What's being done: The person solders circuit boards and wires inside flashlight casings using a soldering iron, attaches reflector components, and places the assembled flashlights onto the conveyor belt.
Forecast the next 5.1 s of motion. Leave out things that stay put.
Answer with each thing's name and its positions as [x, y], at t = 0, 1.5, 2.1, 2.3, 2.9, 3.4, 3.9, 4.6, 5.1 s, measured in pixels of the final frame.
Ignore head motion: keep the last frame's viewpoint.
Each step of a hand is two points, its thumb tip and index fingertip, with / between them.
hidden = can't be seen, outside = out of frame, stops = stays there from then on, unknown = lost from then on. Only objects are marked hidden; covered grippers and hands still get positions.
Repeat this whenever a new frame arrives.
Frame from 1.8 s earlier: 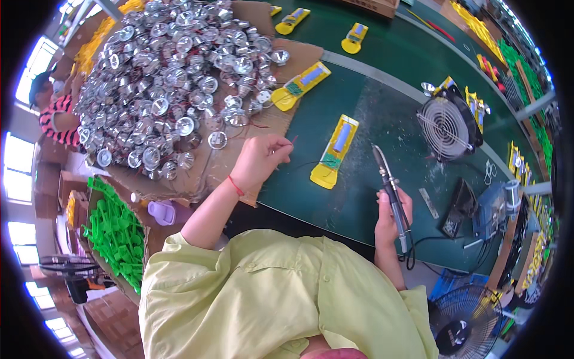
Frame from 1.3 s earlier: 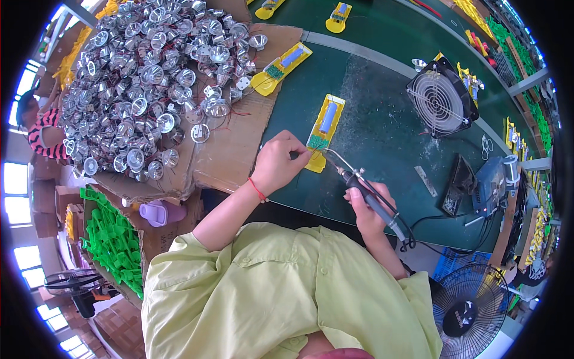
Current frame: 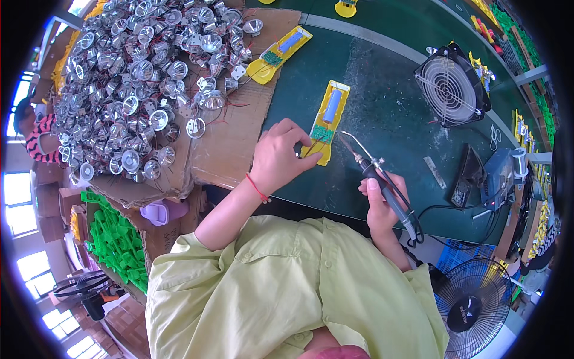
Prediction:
soldering iron: [382, 184] [374, 182] [387, 188] [389, 185] [397, 177] [397, 175] [406, 170] [383, 185] [380, 181]
yellow flashlight casing: [327, 121] [327, 121] [327, 121] [327, 121] [400, 32] [426, 28] stops
yellow flashlight casing: [346, 7] [346, 7] [346, 7] [346, 7] [346, 7] [372, 27] [335, 123] stops
silver reflector with wires: [298, 149] hidden hidden [303, 163] [384, 43] [415, 38] stops
right hand: [369, 181]/[377, 172] [358, 173]/[363, 168] [376, 181]/[381, 174] [381, 177]/[386, 171] [386, 173]/[392, 169] [389, 171]/[394, 168] [400, 167]/[402, 164] [367, 179]/[375, 173] [367, 173]/[372, 169]

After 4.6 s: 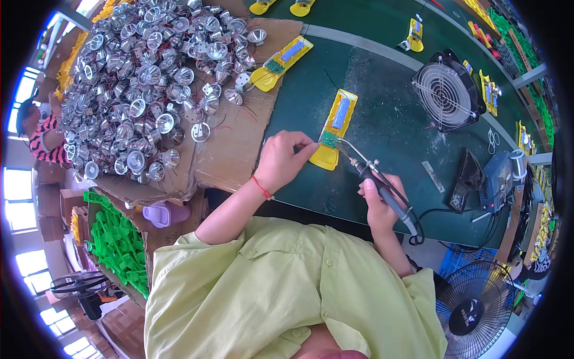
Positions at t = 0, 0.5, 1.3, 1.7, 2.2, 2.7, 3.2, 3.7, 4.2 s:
soldering iron: [381, 188] [378, 184] [386, 185] [380, 189] [401, 187] [407, 178] [403, 182] [410, 176] [405, 182]
yellow flashlight casing: [335, 128] [335, 128] [335, 128] [335, 128] [335, 128] [356, 93] [391, 19] stops
yellow flashlight casing: [282, 63] [282, 63] [282, 63] [282, 63] [282, 63] [282, 63] [281, 63] [334, 125] [333, 124]
silver reflector with wires: hidden hidden hidden hidden hidden [336, 121] [380, 27] stops
left hand: [314, 147]/[308, 148] [317, 148]/[310, 149] [319, 147]/[311, 148] [320, 151]/[316, 150] [321, 149]/[314, 148] [326, 117]/[324, 119] [300, 46]/[298, 23] [334, 121]/[313, 89] [229, 62]/[231, 59]
right hand: [366, 182]/[373, 177] [366, 177]/[371, 172] [372, 177]/[376, 173] [365, 182]/[371, 177] [394, 181]/[399, 174] [402, 173]/[404, 170] [392, 175]/[397, 171] [404, 172]/[407, 168] [397, 176]/[401, 172]

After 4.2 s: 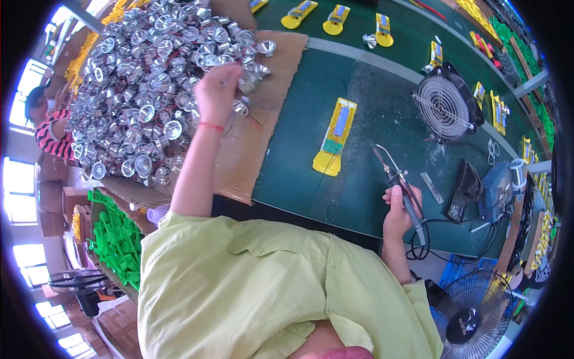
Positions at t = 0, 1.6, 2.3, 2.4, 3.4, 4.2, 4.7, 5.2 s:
soldering iron: [404, 193] [389, 198] [386, 198] [386, 198] [376, 190] [391, 199] [379, 196] [390, 197]
silver reflector with wires: [244, 81] [314, 186] [304, 178] [303, 179] [309, 179] hidden hidden [306, 180]
left hand: [238, 72]/[240, 70] [297, 162]/[302, 146] [311, 153]/[310, 151] [308, 151]/[307, 148] [323, 152]/[314, 154] [328, 177]/[332, 166] [323, 161]/[318, 159] [323, 160]/[318, 160]
right hand: [396, 188]/[401, 184] [380, 192]/[385, 188] [378, 192]/[383, 185] [378, 192]/[383, 185] [365, 183]/[370, 178] [379, 192]/[385, 186] [365, 188]/[372, 183] [378, 190]/[384, 185]

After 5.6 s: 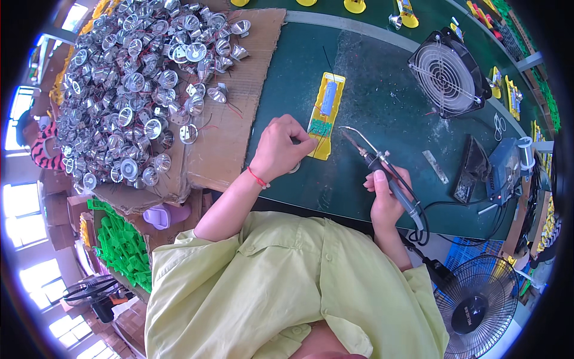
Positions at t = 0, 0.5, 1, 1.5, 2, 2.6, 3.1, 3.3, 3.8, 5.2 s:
soldering iron: [389, 181] [401, 180] [400, 175] [396, 180] [404, 170] [402, 179] [382, 180] [379, 176] stops
yellow flashlight casing: [325, 115] [323, 115] [380, 45] [402, 10] stops
yellow flashlight casing: [355, 5] [355, 5] [355, 5] [360, 4] [327, 99] [324, 113] stops
silver reflector with wires: [294, 167] [292, 161] [347, 78] [385, 23] stops
left hand: [312, 142]/[305, 143] [300, 139]/[297, 136] [353, 55]/[349, 53] [356, 9]/outside [307, 122]/[306, 116] [245, 97]/[243, 99] [305, 128]/[300, 128] [307, 130]/[300, 129] [311, 130]/[301, 133] [309, 137]/[302, 138]
right hand: [377, 171]/[383, 166] [390, 173]/[396, 167] [390, 171]/[395, 166] [383, 177]/[390, 173] [398, 165]/[401, 161] [393, 172]/[398, 166] [366, 173]/[374, 165] [363, 169]/[371, 163] [359, 163]/[363, 157] [363, 168]/[368, 163]

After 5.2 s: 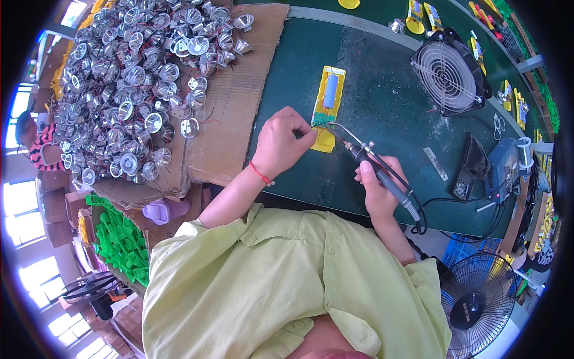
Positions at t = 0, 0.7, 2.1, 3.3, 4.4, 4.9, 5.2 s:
soldering iron: [378, 172] [393, 176] [401, 166] [396, 178] [374, 159] stops
yellow flashlight casing: [326, 108] [326, 108] [420, 18] stops
bunch of silver reflectors: hidden hidden hidden [237, 110] [211, 115] stops
left hand: [311, 133]/[304, 133] [312, 130]/[305, 129] [262, 93]/[248, 82] [249, 103]/[248, 98] [305, 123]/[301, 126] stops
right hand: [365, 164]/[370, 158] [379, 166]/[386, 161] [388, 157]/[393, 154] [382, 171]/[389, 165] [356, 149]/[361, 144] [359, 149]/[365, 144] [360, 148]/[366, 143]

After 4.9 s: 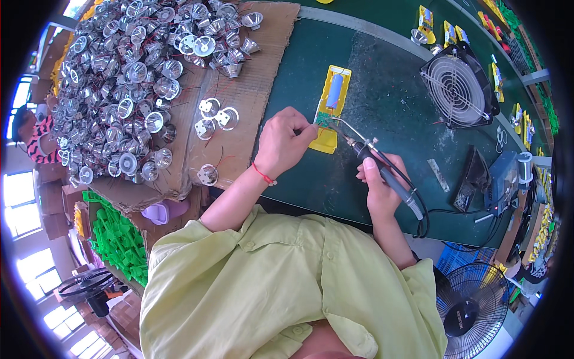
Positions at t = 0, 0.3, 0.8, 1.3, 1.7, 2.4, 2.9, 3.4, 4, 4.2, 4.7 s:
soldering iron: [383, 171] [383, 170] [388, 176] [382, 178] [396, 184] [400, 181] [400, 180] [408, 179] [411, 186] [400, 182] [372, 184]
yellow flashlight casing: [330, 108] [330, 108] [330, 108] [330, 108] [334, 108] [381, 32] [408, 13] stops
yellow flashlight casing: outside outside outside outside outside outside [343, 7] [317, 113] stops
silver reflector with wires: hidden hidden hidden hidden hidden [368, 68] [388, 20] stops
left hand: [313, 128]/[309, 132] [313, 128]/[310, 133] [315, 127]/[311, 132] [319, 132]/[311, 133] [316, 131]/[304, 136] [355, 38]/[348, 47] [330, 26]/[339, 4] [241, 163]/[220, 128] [263, 134]/[255, 128] [263, 138]/[256, 135] [296, 131]/[292, 131]
right hand: [367, 160]/[373, 155] [368, 159]/[374, 153] [372, 165]/[378, 158] [367, 168]/[373, 162] [381, 174]/[386, 168] [387, 166]/[391, 162] [387, 167]/[392, 163] [395, 167]/[399, 164] [401, 179]/[404, 172] [394, 178]/[398, 171] [356, 177]/[366, 168]

